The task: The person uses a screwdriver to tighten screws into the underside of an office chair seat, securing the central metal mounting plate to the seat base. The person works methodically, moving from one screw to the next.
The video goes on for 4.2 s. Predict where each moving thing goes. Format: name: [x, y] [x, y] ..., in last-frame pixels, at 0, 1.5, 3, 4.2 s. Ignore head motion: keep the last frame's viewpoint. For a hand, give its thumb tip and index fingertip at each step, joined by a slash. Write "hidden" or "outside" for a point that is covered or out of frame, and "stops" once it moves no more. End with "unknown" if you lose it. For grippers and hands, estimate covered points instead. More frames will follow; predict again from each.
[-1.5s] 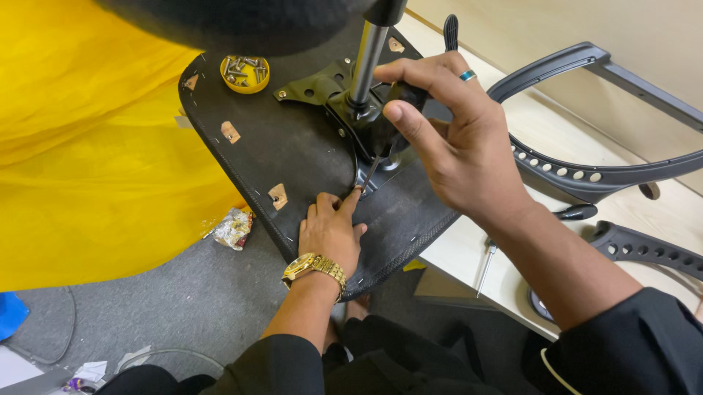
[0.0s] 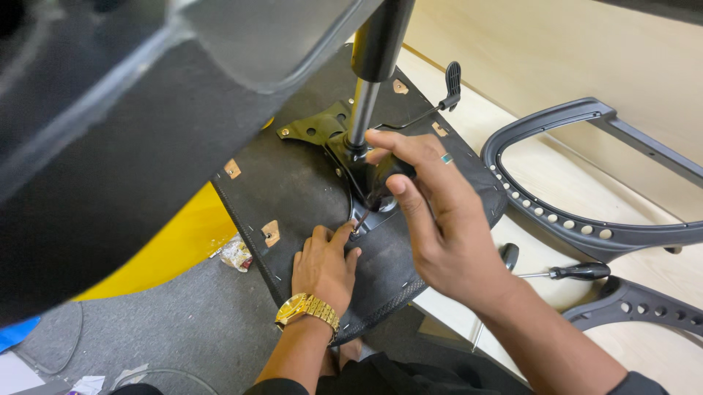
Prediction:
black-handled screwdriver: [383, 187] [385, 186] [392, 186] [372, 200]
left hand: [357, 252]/[352, 224] [355, 242]/[352, 237] [358, 241]/[352, 237] [359, 239]/[346, 243]
right hand: [393, 180]/[374, 145] [393, 174]/[372, 159] [407, 173]/[384, 152] [383, 192]/[361, 167]

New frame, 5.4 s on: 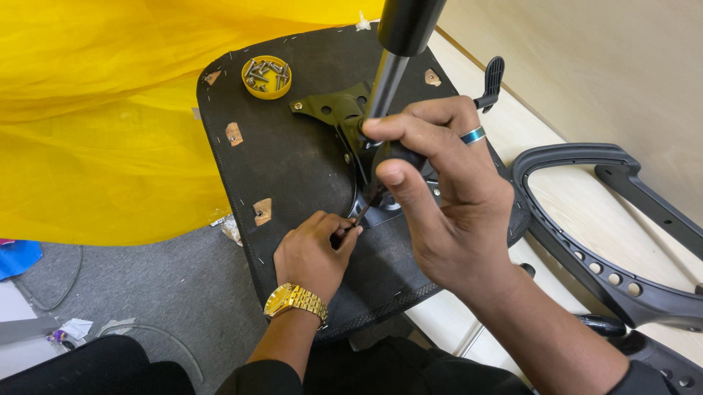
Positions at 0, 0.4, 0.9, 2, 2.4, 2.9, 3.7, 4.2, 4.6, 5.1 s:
black-handled screwdriver: [383, 167] [379, 175] [354, 201] [390, 177] [391, 171] [392, 179] [379, 198] [393, 177] [406, 175] [407, 176]
right hand: [381, 168]/[373, 127] [365, 188]/[359, 148] [329, 207]/[331, 178] [407, 166]/[388, 143] [415, 165]/[385, 141] [411, 171]/[394, 139] [388, 196]/[371, 154] [382, 185]/[380, 139] [387, 191]/[400, 125] [385, 193]/[406, 126]

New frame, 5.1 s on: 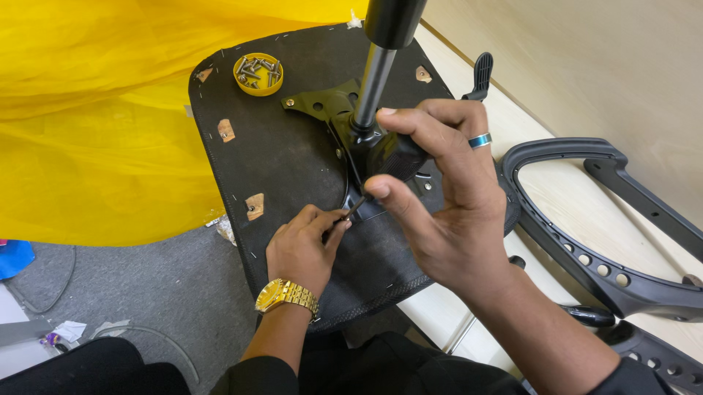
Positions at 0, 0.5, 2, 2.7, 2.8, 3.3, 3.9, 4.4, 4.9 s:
black-handled screwdriver: [390, 162] [383, 159] [379, 170] [388, 163] [390, 166] [380, 178] [387, 168] [373, 172] [390, 161]
right hand: [370, 180]/[388, 113] [377, 167]/[382, 123] [389, 172]/[380, 140] [405, 155]/[389, 123] [406, 156]/[383, 130] [371, 189]/[359, 146] [410, 165]/[386, 135] [381, 167]/[360, 134] [387, 176]/[380, 129]

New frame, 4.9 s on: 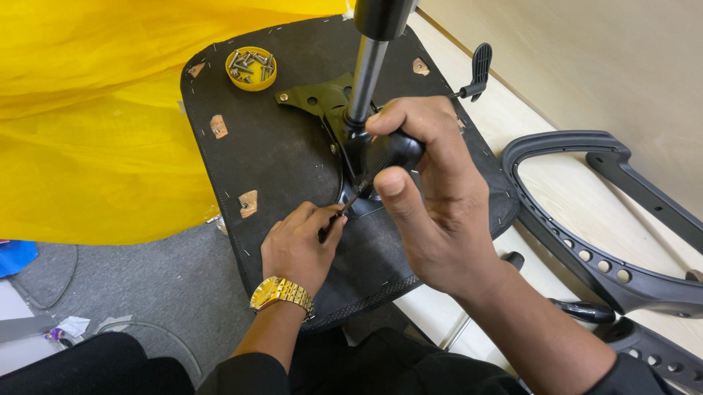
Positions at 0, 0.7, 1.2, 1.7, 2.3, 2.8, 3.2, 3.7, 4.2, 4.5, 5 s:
black-handled screwdriver: [383, 157] [392, 158] [411, 160] [389, 152] [385, 155] [365, 176] [381, 162] [380, 170] [383, 164] [385, 160] [388, 160]
right hand: [380, 172]/[373, 124] [422, 143]/[391, 124] [442, 140]/[425, 107] [390, 159]/[390, 108] [402, 162]/[390, 103] [375, 160]/[353, 141] [393, 162]/[376, 118] [379, 180]/[368, 131] [388, 165]/[378, 106] [387, 168]/[381, 106] [375, 169]/[381, 116]

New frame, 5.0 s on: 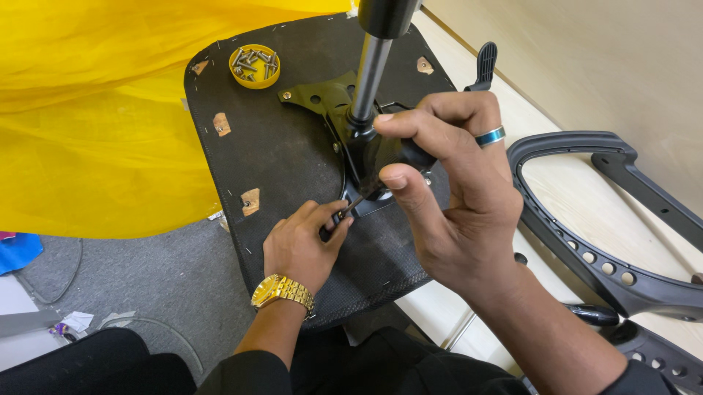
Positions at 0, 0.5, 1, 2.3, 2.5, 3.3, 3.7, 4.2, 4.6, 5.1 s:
black-handled screwdriver: [392, 158] [380, 154] [374, 158] [381, 159] [382, 162] [387, 149] [373, 156] [372, 162] [383, 160] [388, 154]
left hand: [350, 222]/[341, 209] [348, 221]/[338, 220] [349, 219]/[337, 218] [348, 221]/[341, 214] [348, 221]/[339, 218] [348, 222]/[338, 223] [348, 222]/[341, 211] stops
right hand: [379, 166]/[386, 113] [385, 169]/[389, 113] [386, 171]/[381, 109] [391, 164]/[385, 109] [372, 169]/[377, 116] [387, 154]/[385, 102] [367, 167]/[368, 120] [372, 161]/[371, 108] [383, 156]/[383, 119] [380, 157]/[381, 120]

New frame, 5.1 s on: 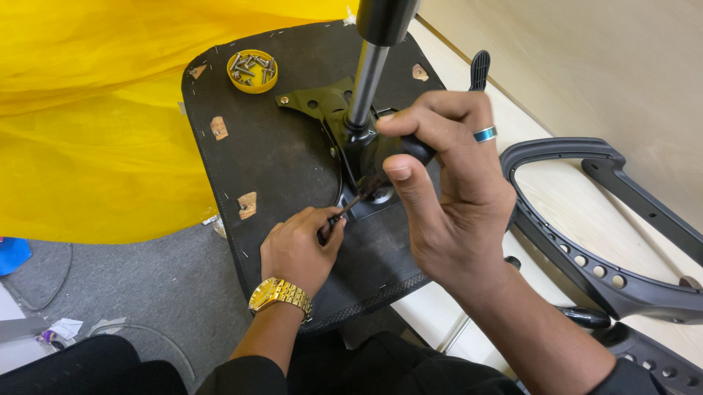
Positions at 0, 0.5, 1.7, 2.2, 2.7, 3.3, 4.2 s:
black-handled screwdriver: [391, 157] [379, 157] [376, 156] [379, 163] [364, 174] [362, 163] [388, 150]
right hand: [384, 160]/[384, 124] [393, 151]/[383, 117] [369, 162]/[369, 122] [363, 174]/[374, 124] [347, 180]/[355, 130] [380, 152]/[365, 124] [360, 156]/[389, 113]

